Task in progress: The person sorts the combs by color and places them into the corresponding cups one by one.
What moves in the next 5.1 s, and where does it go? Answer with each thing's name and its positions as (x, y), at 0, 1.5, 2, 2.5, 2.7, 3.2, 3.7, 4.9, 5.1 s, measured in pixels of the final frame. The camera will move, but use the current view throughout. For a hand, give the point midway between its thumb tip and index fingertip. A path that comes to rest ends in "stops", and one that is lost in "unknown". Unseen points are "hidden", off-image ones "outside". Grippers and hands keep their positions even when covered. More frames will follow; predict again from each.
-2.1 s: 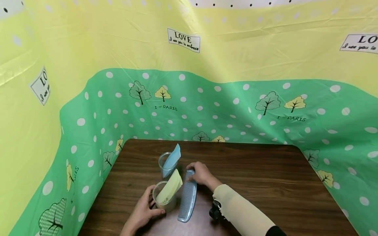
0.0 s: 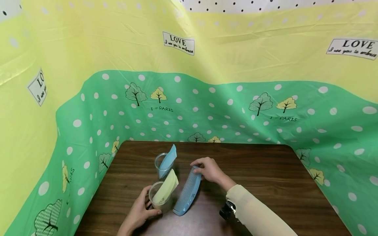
translucent blue comb: (188, 191) (194, 178) (195, 171) (195, 167) (194, 166) (192, 162) (189, 160) (179, 155) (178, 155)
right hand: (198, 169) (207, 159) (210, 154) (211, 151) (211, 151) (210, 149) (207, 147) (197, 144) (195, 143)

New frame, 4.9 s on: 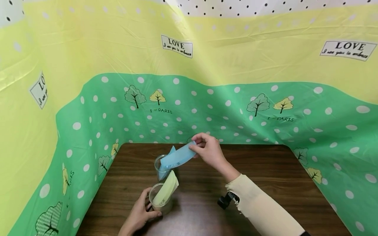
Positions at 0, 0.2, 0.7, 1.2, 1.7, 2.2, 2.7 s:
translucent blue comb: (179, 156) (178, 156) (175, 156) (172, 157) (170, 159) (168, 161) (167, 161)
right hand: (196, 145) (194, 144) (188, 145) (185, 146) (181, 146) (178, 146) (176, 147)

